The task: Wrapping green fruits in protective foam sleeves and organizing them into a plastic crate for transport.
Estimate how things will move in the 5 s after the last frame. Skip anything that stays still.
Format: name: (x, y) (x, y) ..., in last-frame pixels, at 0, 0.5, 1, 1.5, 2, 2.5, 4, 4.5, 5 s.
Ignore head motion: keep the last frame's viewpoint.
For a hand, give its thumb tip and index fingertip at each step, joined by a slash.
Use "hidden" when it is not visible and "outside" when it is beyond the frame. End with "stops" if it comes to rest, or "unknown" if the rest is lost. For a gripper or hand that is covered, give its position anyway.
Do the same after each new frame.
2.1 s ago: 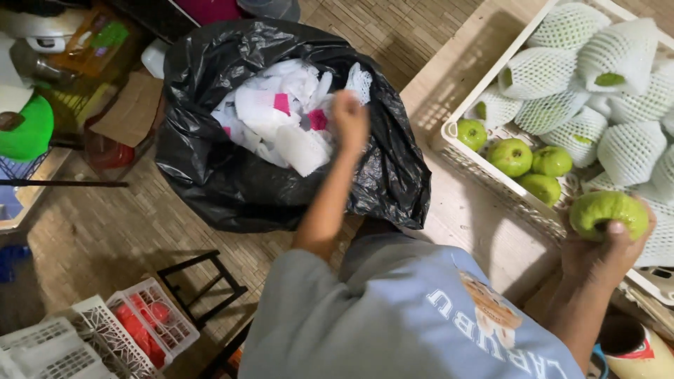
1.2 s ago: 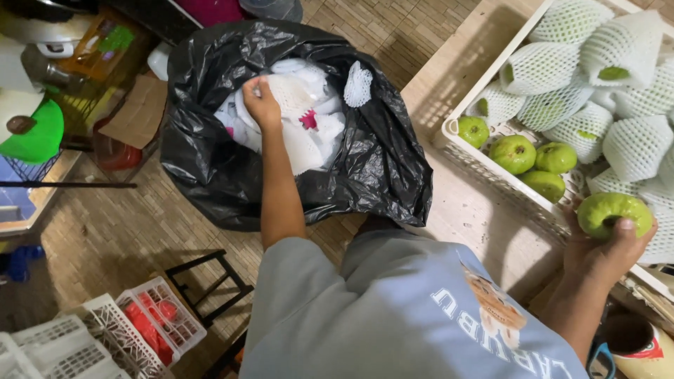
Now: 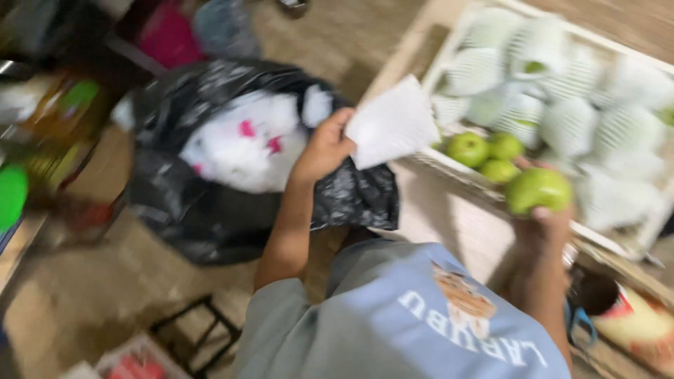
large green guava: (538, 193) (560, 213) (561, 214) (533, 177) (515, 202) (535, 190) (529, 167) (530, 192) (531, 185)
large white foam net sleeve: (392, 123) (525, 198) (504, 179) (549, 264) (517, 161) (505, 166) (532, 160) (535, 201) (530, 190)
left hand: (354, 141)/(363, 122) (478, 158)/(501, 155) (494, 140)/(501, 135) (569, 221)/(569, 223) (544, 168)/(546, 161) (508, 187)/(509, 187) (569, 216)/(553, 213) (502, 173)/(504, 176) (517, 158)/(513, 164)
right hand: (534, 210)/(540, 166) (563, 232)/(557, 179) (579, 232)/(560, 182) (559, 198)/(542, 180) (536, 217)/(542, 177) (528, 210)/(570, 179) (546, 212)/(535, 202) (563, 210)/(543, 181) (564, 210)/(541, 177)

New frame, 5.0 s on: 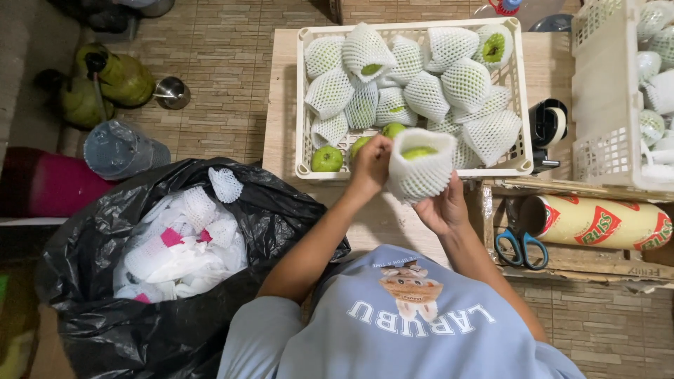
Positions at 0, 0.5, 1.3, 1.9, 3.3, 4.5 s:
large green guava: (420, 161) (402, 146) (415, 166) (418, 175) (465, 170) (416, 155)
large white foam net sleeve: (421, 165) (401, 144) (418, 167) (422, 177) (468, 173) (424, 154)
left hand: (396, 146)/(398, 151) (380, 131)/(389, 127) (398, 163)/(402, 143) (419, 179)/(409, 154) (445, 179)/(435, 99) (397, 148)/(417, 144)
right hand: (454, 168)/(424, 150) (441, 173)/(433, 164) (413, 184)/(439, 145) (413, 184)/(433, 146) (440, 186)/(451, 150) (525, 232)/(534, 242)

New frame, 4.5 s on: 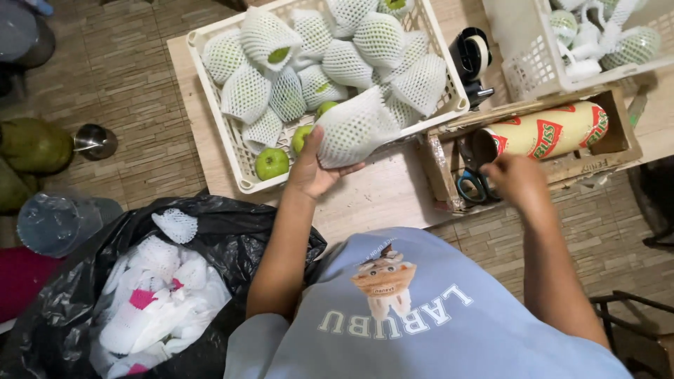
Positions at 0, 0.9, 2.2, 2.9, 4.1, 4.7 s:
large green guava: (349, 132) (326, 115) (312, 117) (329, 119) (330, 117) (334, 116)
large white foam net sleeve: (356, 127) (334, 110) (318, 115) (336, 118) stops
blue and black scissors: (473, 177) (479, 176) (375, 167) (382, 169) (382, 174) (383, 175)
left hand: (324, 132)/(347, 118) (319, 117)/(313, 94) (328, 133)/(295, 92) (343, 134)/(316, 94) (345, 132)/(316, 91) (347, 128)/(321, 90)
right hand: (480, 167)/(491, 172) (479, 207)/(466, 178) (373, 182)/(367, 167) (380, 186)/(371, 170) (386, 195)/(364, 178) (384, 197)/(368, 181)

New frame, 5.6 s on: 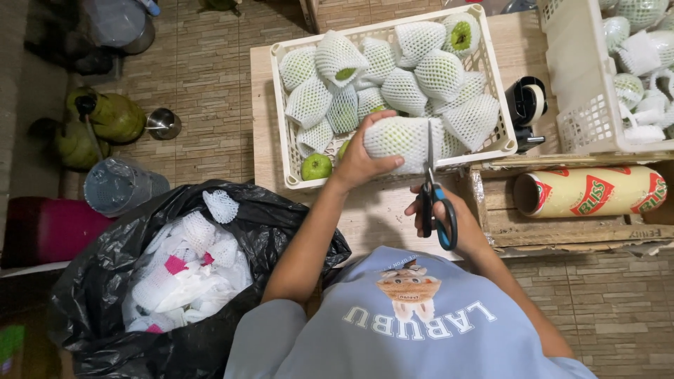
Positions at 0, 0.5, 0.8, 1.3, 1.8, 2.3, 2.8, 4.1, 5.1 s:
large green guava: (395, 143) (398, 144) (370, 119) (381, 128) (375, 127) (368, 131) (384, 144) (387, 149) (387, 156)
large white foam net sleeve: (401, 144) (402, 145) (375, 119) (386, 128) (380, 128) (372, 131) (389, 145) (389, 149) (389, 155)
blue and black scissors: (433, 193) (436, 189) (430, 213) (421, 193) (424, 203) (420, 207) (418, 197) (421, 189) (425, 183)
narrow white foam net strip: hidden (442, 138) (417, 112) (429, 126) (425, 125) (416, 124) (433, 144) (430, 147) (433, 151)
left hand: (406, 168)/(393, 114) (408, 169)/(396, 113) (385, 136)/(364, 92) (394, 154)/(374, 101) (379, 128)/(369, 107) (367, 131)/(359, 118) (395, 166)/(380, 115) (382, 125)/(390, 143) (384, 132)/(389, 150)
right hand: (434, 202)/(412, 190) (433, 195)/(418, 190) (443, 233)/(413, 209) (418, 202)/(408, 194) (421, 218)/(410, 202) (423, 222)/(405, 204) (418, 203)/(404, 193) (413, 200)/(405, 179) (425, 194)/(402, 193)

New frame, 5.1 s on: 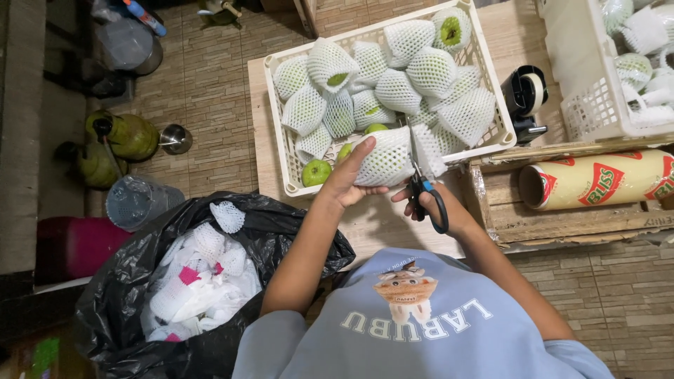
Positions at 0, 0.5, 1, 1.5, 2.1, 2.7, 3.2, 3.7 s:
large green guava: (379, 159) (380, 164) (379, 167) (356, 155) (346, 148) (341, 148) (340, 149) (389, 128)
large white foam net sleeve: (381, 158) (382, 164) (381, 167) (354, 155) (345, 149) (339, 149) (338, 151) (389, 128)
blue and black scissors: (421, 183) (423, 181) (423, 189) (527, 211) (510, 213) stops
narrow white foam net strip: (428, 151) (432, 155) (406, 138) (406, 138) (406, 138) (395, 134) (608, 54) hidden
left hand: (373, 136)/(382, 153) (376, 141)/(384, 156) (374, 146)/(385, 159) (338, 149)/(355, 144) (324, 142)/(346, 143) (315, 139)/(338, 140) (317, 145)/(338, 136) (389, 117)/(388, 114)
right hand: (419, 195)/(399, 194) (422, 186)/(409, 190) (403, 208)/(417, 174) (518, 229)/(534, 212) (425, 143)/(430, 139) (394, 144)/(401, 149) (655, 60)/(654, 51) (627, 99)/(619, 113)

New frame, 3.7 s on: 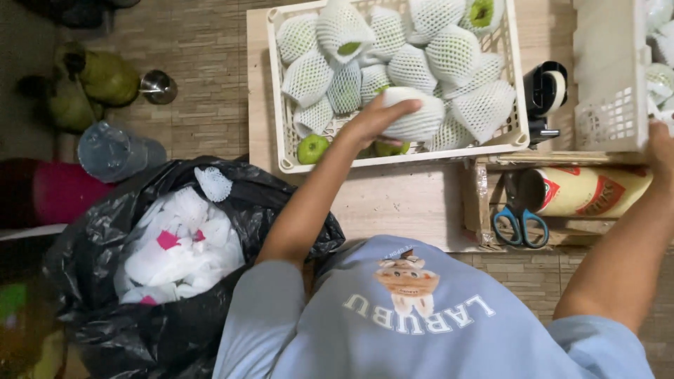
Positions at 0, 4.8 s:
large green guava: (412, 115) (500, 58)
large white foam net sleeve: (412, 115) (500, 58)
left hand: (417, 103)/(412, 98) (245, 190)/(222, 162)

